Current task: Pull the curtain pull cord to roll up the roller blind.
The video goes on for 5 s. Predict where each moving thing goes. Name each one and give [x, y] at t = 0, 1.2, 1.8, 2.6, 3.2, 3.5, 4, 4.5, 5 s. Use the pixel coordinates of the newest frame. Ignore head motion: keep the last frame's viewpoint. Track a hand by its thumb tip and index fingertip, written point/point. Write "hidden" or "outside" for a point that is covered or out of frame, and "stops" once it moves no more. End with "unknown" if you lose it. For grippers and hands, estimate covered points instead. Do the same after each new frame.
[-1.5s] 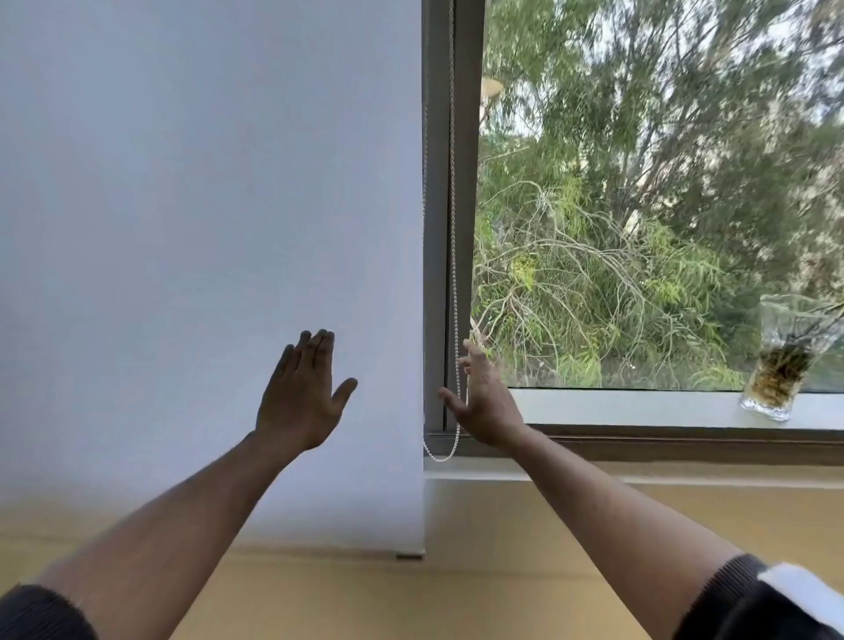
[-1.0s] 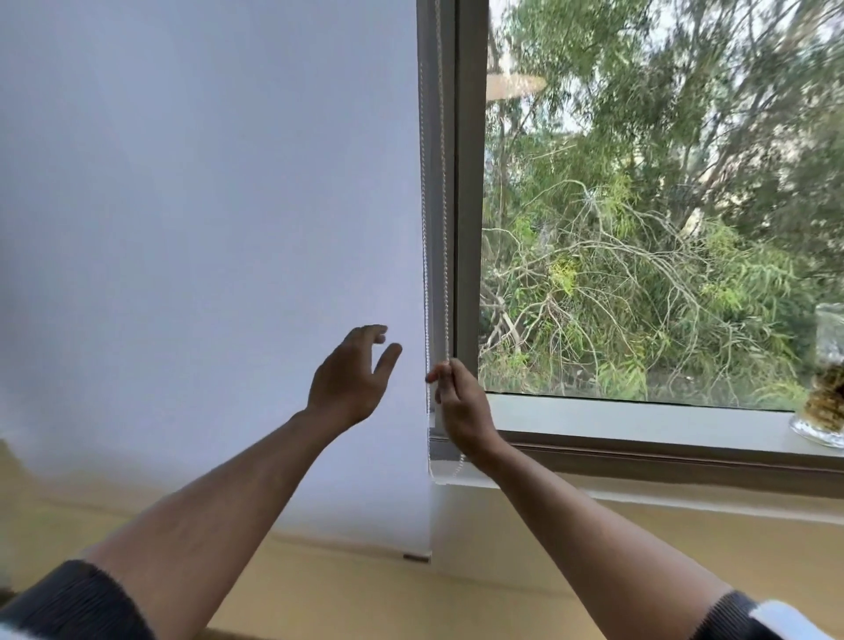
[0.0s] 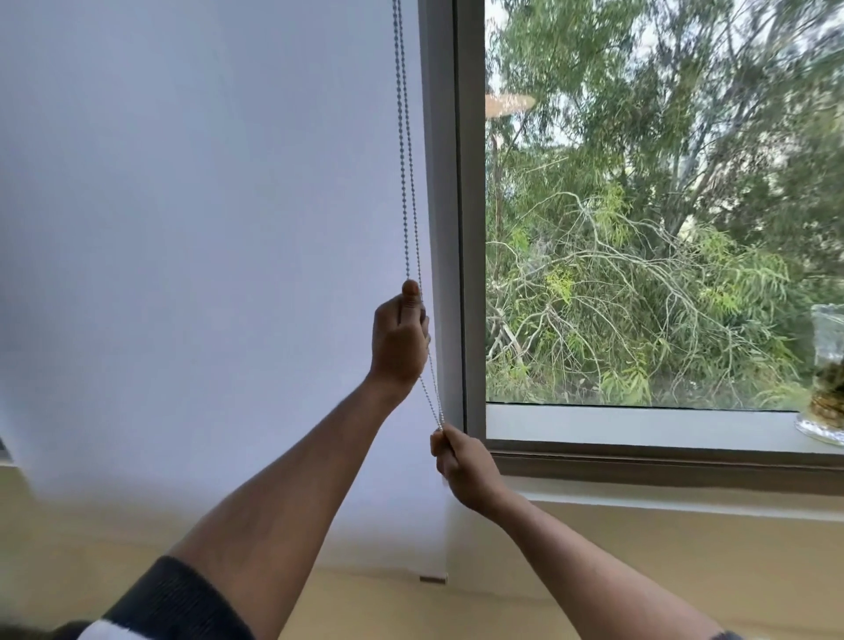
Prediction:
white beaded pull cord: [413, 257] [393, 245] [449, 200] [437, 216] [469, 242] [450, 257] [432, 270] [392, 292] [413, 286]
white roller blind: [222, 284] [222, 284] [222, 284] [210, 158] [222, 229] [224, 258] [216, 270] [208, 266] [206, 269]
left hand: [411, 281]/[415, 325] [383, 293]/[380, 338] [388, 285]/[388, 326] [434, 266]/[440, 292] [455, 270]/[457, 262] [448, 230]/[441, 237] [421, 240]/[424, 282] [390, 354]/[403, 395] [420, 397]/[420, 424]
right hand: [443, 446]/[438, 457] [426, 258]/[452, 253] [447, 226]/[431, 231] [477, 306]/[465, 325] [469, 340]/[456, 352] [451, 372]/[439, 380] [442, 396]/[438, 404] [414, 316]/[395, 325] [409, 316]/[393, 324]

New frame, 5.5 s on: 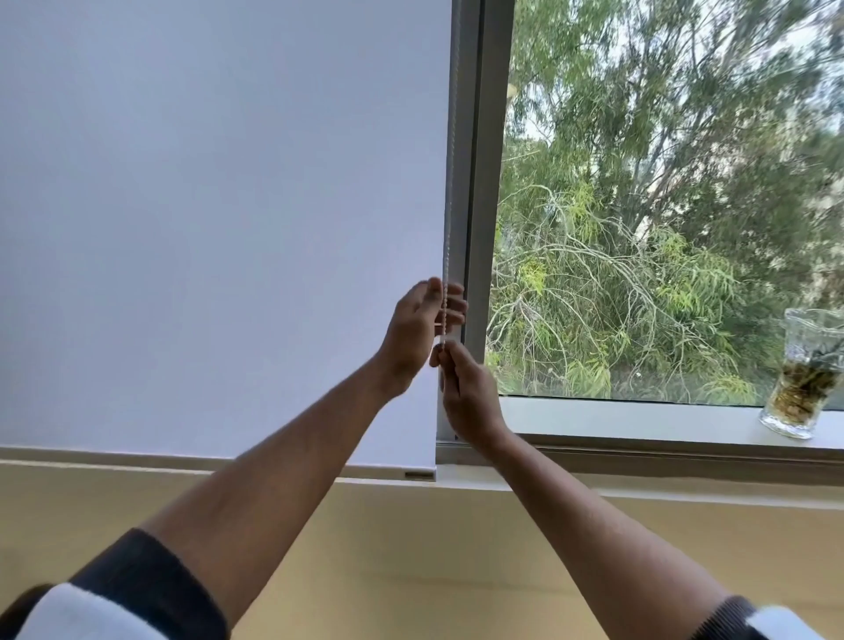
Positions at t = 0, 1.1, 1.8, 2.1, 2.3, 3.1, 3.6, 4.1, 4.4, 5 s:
white beaded pull cord: [446, 277] [444, 266] [439, 244] [456, 260] [456, 261] [452, 246] [446, 199] [454, 234] [450, 230] [430, 206]
white roller blind: [222, 234] [200, 193] [196, 169] [198, 147] [202, 145] [190, 117] [182, 79] [195, 62] [186, 54] [165, 16]
left hand: [431, 280]/[458, 296] [445, 391]/[442, 426] [437, 249]/[441, 294] [454, 315]/[451, 364] [455, 338]/[456, 383] [405, 233]/[448, 254] [445, 153]/[443, 209] [457, 253]/[466, 295] [443, 266]/[440, 303] [431, 65]/[461, 108]
right hand: [447, 360]/[435, 363] [445, 298]/[428, 307] [433, 386]/[427, 399] [445, 415]/[431, 420] [458, 380]/[444, 380] [449, 306]/[438, 305] [443, 345]/[430, 359] [471, 182]/[437, 188] [462, 106]/[449, 114] [423, 258]/[416, 276]

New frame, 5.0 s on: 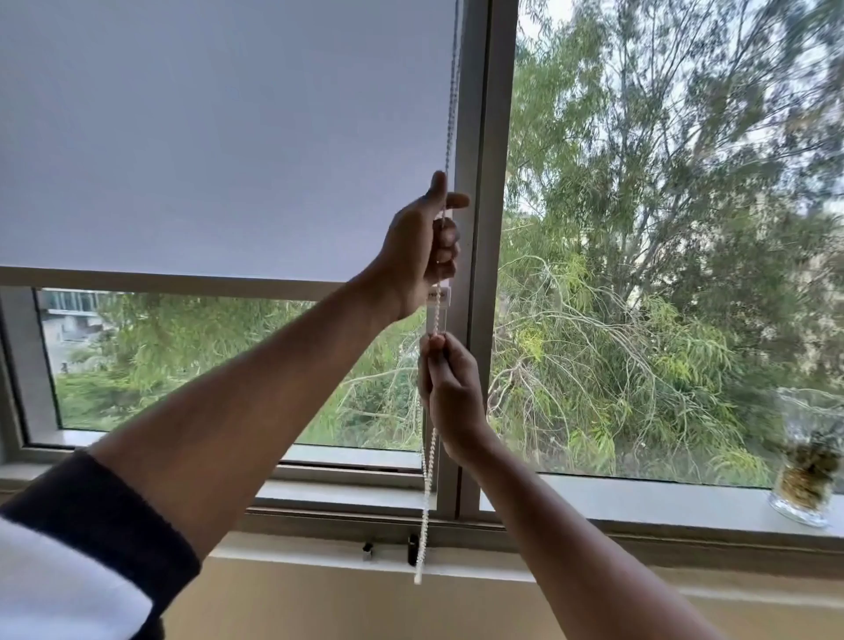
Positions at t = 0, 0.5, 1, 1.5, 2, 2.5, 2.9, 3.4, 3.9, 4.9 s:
white beaded pull cord: [438, 297] [462, 290] [455, 286] [446, 268] [452, 271] [466, 275] [454, 277] [448, 256] [444, 241] [455, 158]
white roller blind: [224, 146] [234, 105] [226, 69] [209, 43] [212, 25] outside outside outside outside outside
left hand: [442, 185]/[466, 218] [466, 266]/[475, 317] [452, 310]/[452, 358] [435, 177]/[470, 216] [456, 246]/[450, 285] [465, 302]/[463, 342] [426, 252]/[467, 285] [432, 124]/[427, 173] [449, 220]/[466, 259] [449, 12]/[478, 34]
right hand: [430, 340]/[423, 359] [499, 308]/[458, 324] [480, 169]/[464, 186] [440, 290]/[432, 306] [460, 331]/[447, 345] [481, 151]/[470, 145] [455, 222]/[445, 226] [437, 265]/[432, 278] [460, 195]/[425, 208] [449, 204]/[437, 220]

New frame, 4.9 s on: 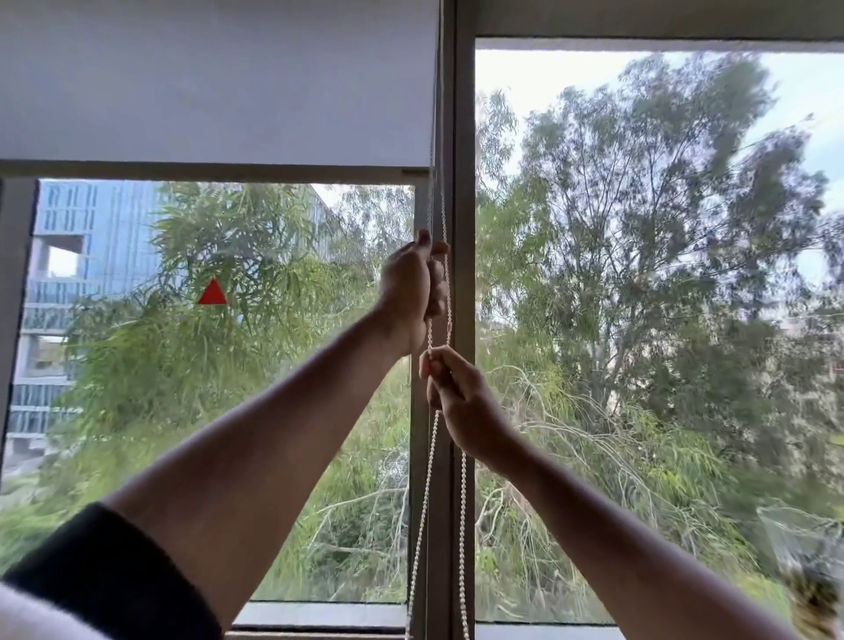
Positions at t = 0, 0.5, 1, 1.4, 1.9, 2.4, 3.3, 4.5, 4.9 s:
white beaded pull cord: [434, 330] [452, 285] [456, 272] [439, 226] [456, 211] [456, 217] [447, 216] [457, 181] [454, 198]
white roller blind: [218, 90] [212, 39] [217, 12] outside outside outside outside outside outside
left hand: [426, 237]/[447, 252] [453, 302]/[473, 318] [457, 296]/[472, 318] [446, 119]/[471, 154] [452, 187]/[466, 208] [472, 238]/[477, 265] [444, 155]/[447, 181] [440, 124]/[465, 145] [435, 196]/[453, 184]
right hand: [431, 363]/[421, 377] [467, 271]/[445, 286] [460, 245]/[447, 238] [448, 272]/[436, 275] [480, 240]/[451, 255] [464, 159]/[442, 140] [449, 271]/[439, 278] [463, 214]/[447, 224] [447, 268]/[433, 269]

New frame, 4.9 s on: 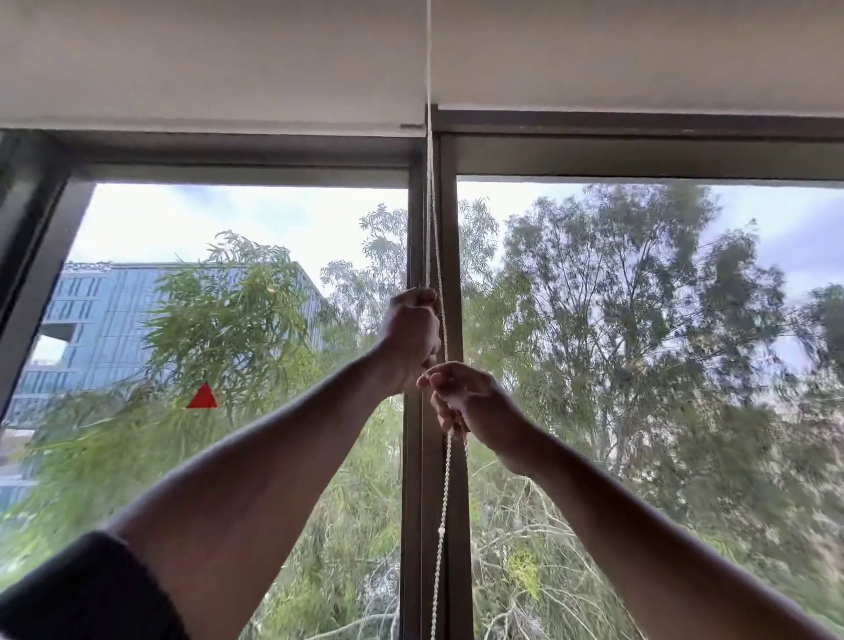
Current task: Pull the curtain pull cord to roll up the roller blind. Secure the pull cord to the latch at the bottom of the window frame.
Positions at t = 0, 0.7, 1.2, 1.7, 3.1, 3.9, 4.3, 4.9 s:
white beaded pull cord: [439, 323] [428, 312] [436, 289] [432, 310] [398, 626] outside outside outside
white roller blind: [214, 66] [190, 37] [204, 18] [223, 34] hidden hidden hidden hidden
left hand: [422, 321]/[438, 314] [437, 366]/[447, 389] [434, 254]/[451, 263] [428, 334]/[444, 339] [369, 614]/[375, 632] outside outside outside
right hand: [435, 385]/[421, 387] [436, 301]/[410, 283] [436, 334]/[420, 346] [432, 412]/[419, 425] outside outside outside outside

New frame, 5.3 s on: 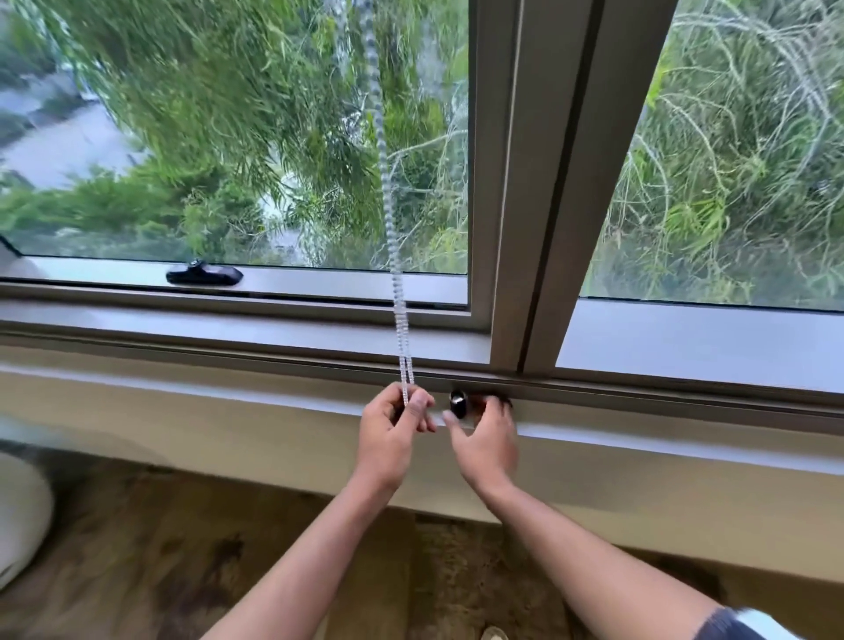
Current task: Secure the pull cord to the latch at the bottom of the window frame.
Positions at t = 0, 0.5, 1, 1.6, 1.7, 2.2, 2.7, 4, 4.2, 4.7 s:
white beaded pull cord: [394, 238] [427, 219] [472, 232] [469, 240] [467, 238] [484, 229] [426, 218] [419, 226] [432, 230] [368, 240]
black cylindrical cord latch: [459, 404] [457, 412] [441, 454] [428, 450] [423, 447] [404, 448] [405, 435] [410, 432] [406, 433] [364, 424]
left hand: [421, 392]/[428, 403] [416, 400]/[413, 396] [439, 434]/[434, 423] [427, 435]/[445, 435] [422, 429]/[445, 432] [415, 420]/[419, 444] [398, 415]/[419, 421] [410, 423]/[440, 395] [405, 424]/[436, 405] [362, 415]/[377, 410]
right hand: [447, 412]/[477, 405] [438, 419]/[450, 415] [413, 462]/[446, 461] [407, 448]/[435, 444] [403, 446]/[429, 439] [424, 410]/[414, 419] [437, 411]/[431, 426] [419, 420]/[420, 407] [413, 423]/[411, 413] [421, 409]/[418, 402]

